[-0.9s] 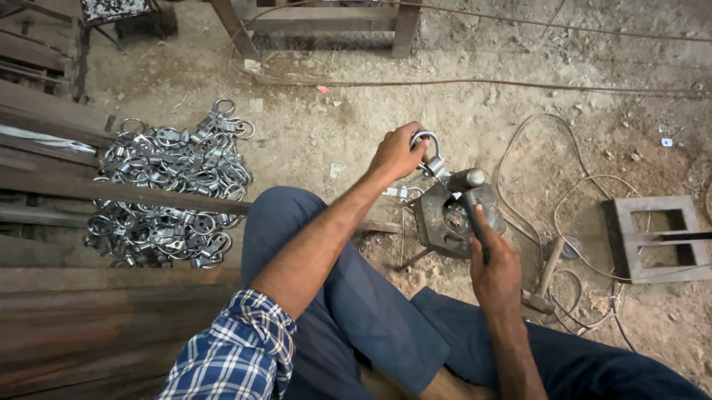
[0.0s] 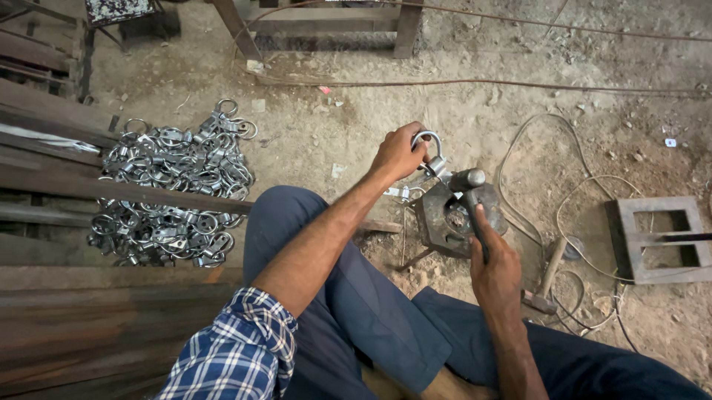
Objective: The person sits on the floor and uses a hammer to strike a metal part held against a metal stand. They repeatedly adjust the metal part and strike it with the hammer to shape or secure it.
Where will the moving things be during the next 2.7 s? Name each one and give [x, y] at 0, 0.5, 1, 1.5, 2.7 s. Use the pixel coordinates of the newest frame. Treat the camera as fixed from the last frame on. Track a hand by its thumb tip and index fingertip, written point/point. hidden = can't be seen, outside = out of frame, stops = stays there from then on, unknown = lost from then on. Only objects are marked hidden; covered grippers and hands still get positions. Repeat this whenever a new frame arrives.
left hand: [426, 143]/[425, 140] [425, 145]/[425, 141] [426, 153]/[417, 133] [418, 146]/[425, 135] [434, 165]/[415, 145]

